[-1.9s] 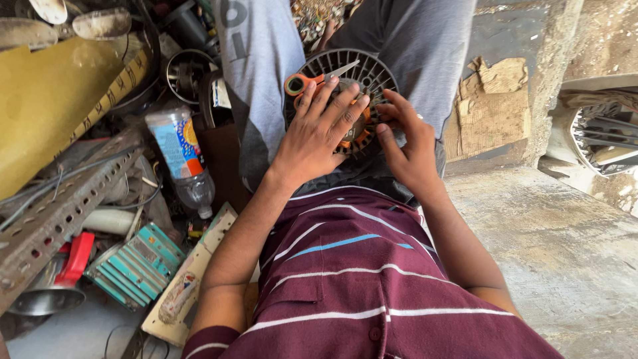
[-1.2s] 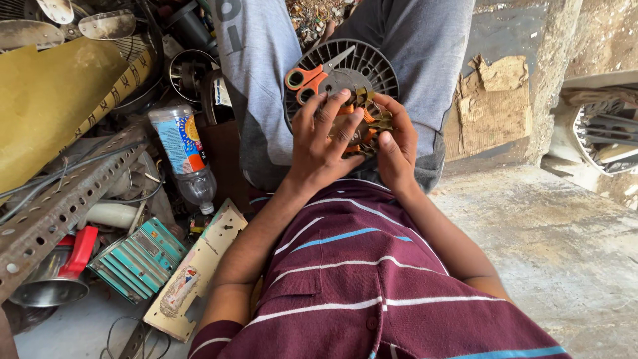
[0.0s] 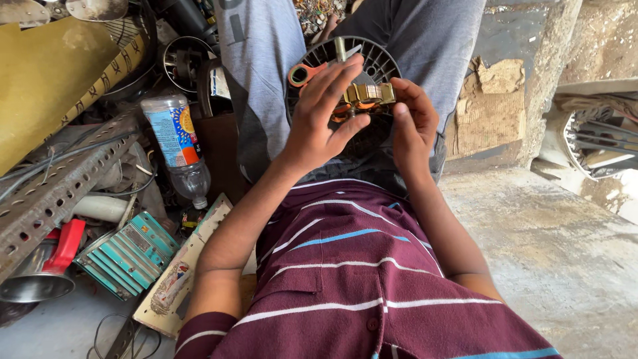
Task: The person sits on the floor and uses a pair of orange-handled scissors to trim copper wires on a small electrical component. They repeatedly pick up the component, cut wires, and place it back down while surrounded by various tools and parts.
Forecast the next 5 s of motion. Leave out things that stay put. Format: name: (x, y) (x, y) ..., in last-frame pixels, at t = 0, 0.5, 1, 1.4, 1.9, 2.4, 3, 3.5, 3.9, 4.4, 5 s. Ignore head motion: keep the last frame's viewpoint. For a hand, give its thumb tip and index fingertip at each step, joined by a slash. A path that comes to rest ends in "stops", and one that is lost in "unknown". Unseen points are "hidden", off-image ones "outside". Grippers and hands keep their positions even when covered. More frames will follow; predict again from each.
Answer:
fan motor stator with copper coils and steel shaft: (357, 98) (354, 116) (359, 122) (357, 116) (351, 89) (351, 89) (351, 89) (351, 89) (351, 89) (355, 91) (351, 138)
left hand: (367, 119)/(353, 69) (348, 117)/(337, 107) (375, 105)/(364, 69) (362, 98)/(350, 78) (386, 131)/(388, 125) (415, 173)/(435, 146) (450, 153)/(453, 136) (448, 149)/(442, 144) (453, 156)/(455, 155) (356, 95)/(350, 55) (343, 123)/(333, 95)
right hand: (400, 103)/(398, 80) (388, 108)/(391, 81) (378, 102)/(383, 85) (442, 144)/(449, 135) (429, 169)/(425, 176) (427, 170)/(427, 170) (429, 165)/(430, 157) (433, 167)/(431, 168) (429, 188)/(426, 181) (383, 90)/(386, 56) (372, 87)/(371, 75)

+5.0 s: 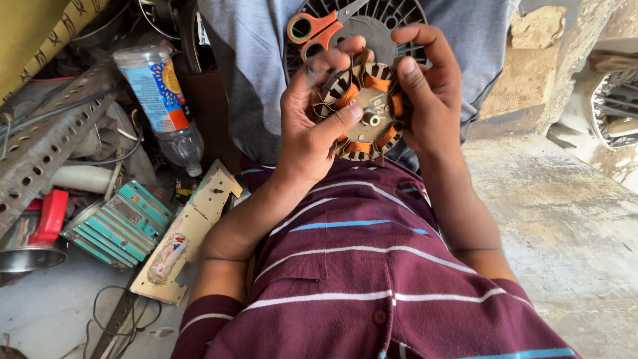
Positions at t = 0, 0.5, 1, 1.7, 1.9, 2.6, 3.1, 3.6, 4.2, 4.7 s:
fan motor stator with copper coils and steel shaft: (363, 110) (362, 108) (365, 110) (365, 106) (356, 107) (367, 71) (378, 103) (393, 95) (407, 74) (407, 74)
left hand: (360, 105)/(348, 68) (351, 114)/(336, 89) (356, 115)/(339, 96) (354, 113)/(338, 91) (344, 114)/(326, 89) (361, 89)/(365, 80) (371, 125)/(392, 122) (377, 118)/(387, 111) (229, 58)/(256, 2) (228, 49)/outside
right hand: (399, 55)/(398, 36) (387, 142)/(393, 121) (385, 133)/(387, 122) (417, 123)/(421, 124) (442, 115)/(462, 98) (398, 87)/(405, 66) outside outside outside outside

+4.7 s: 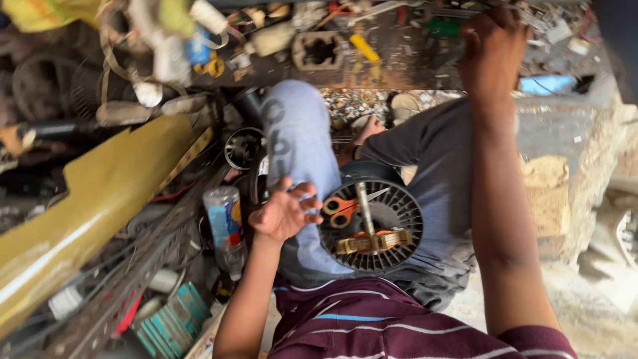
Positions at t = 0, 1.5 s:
left hand: (264, 218)/(289, 180) (307, 227)/(317, 214)
right hand: (475, 46)/(468, 36) (473, 48)/(479, 28)

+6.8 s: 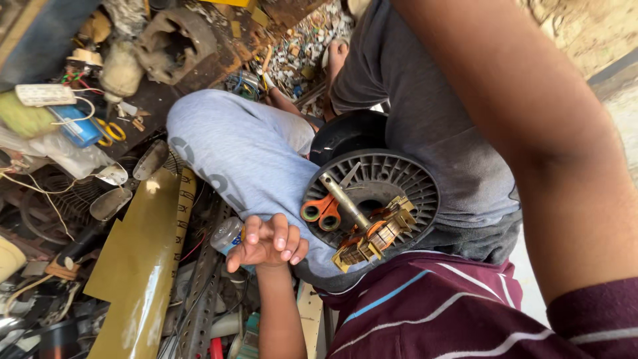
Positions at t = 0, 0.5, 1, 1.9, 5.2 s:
fan motor stator with copper coils and steel shaft: (374, 235) (374, 235) (374, 235) (374, 235) (351, 236)
left hand: (226, 268)/(251, 243) (238, 266)/(257, 244) (241, 270)/(261, 249) (246, 265)/(266, 243) (312, 286)/(305, 259)

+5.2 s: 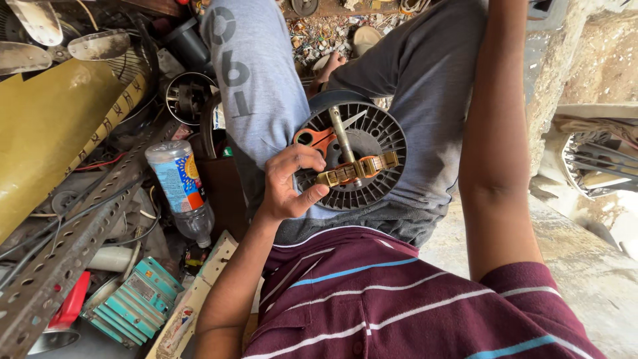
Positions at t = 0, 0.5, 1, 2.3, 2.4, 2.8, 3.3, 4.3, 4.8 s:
fan motor stator with copper coils and steel shaft: (356, 170) (355, 166) (362, 168) (359, 174) (358, 178) (359, 196) (362, 172) (369, 168) (359, 164)
blue-handled screwdriver: hidden hidden hidden hidden hidden (578, 99) (478, 210) (412, 146) (401, 149)
left hand: (327, 187)/(319, 169) (327, 184)/(320, 170) (334, 187)/(326, 173) (331, 192)/(325, 175) (336, 203)/(329, 175) (380, 206)/(362, 162) (371, 184)/(351, 159) (383, 177)/(378, 152) (369, 176)/(347, 160)

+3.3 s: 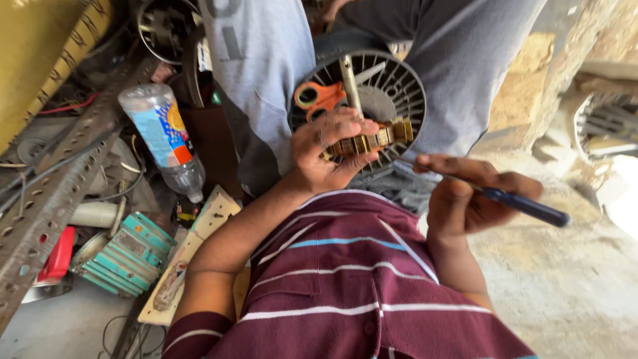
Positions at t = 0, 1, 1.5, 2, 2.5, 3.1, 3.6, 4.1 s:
fan motor stator with copper coils and steel shaft: (365, 140) (385, 140) (368, 137) (377, 132) (374, 136) (397, 155) (362, 161) (364, 157)
blue-handled screwdriver: (488, 192) (422, 114) (410, 116) stops
left hand: (377, 155)/(359, 126) (391, 149)/(392, 120) (375, 147)/(353, 126) (377, 144)/(364, 122) (363, 151)/(352, 141) (386, 169)/(396, 163) (371, 170)/(381, 163) (373, 163)/(385, 148)
right hand: (464, 179)/(494, 174) (423, 127)/(437, 112) (424, 124)/(447, 92) (447, 104)/(440, 98) outside outside outside outside

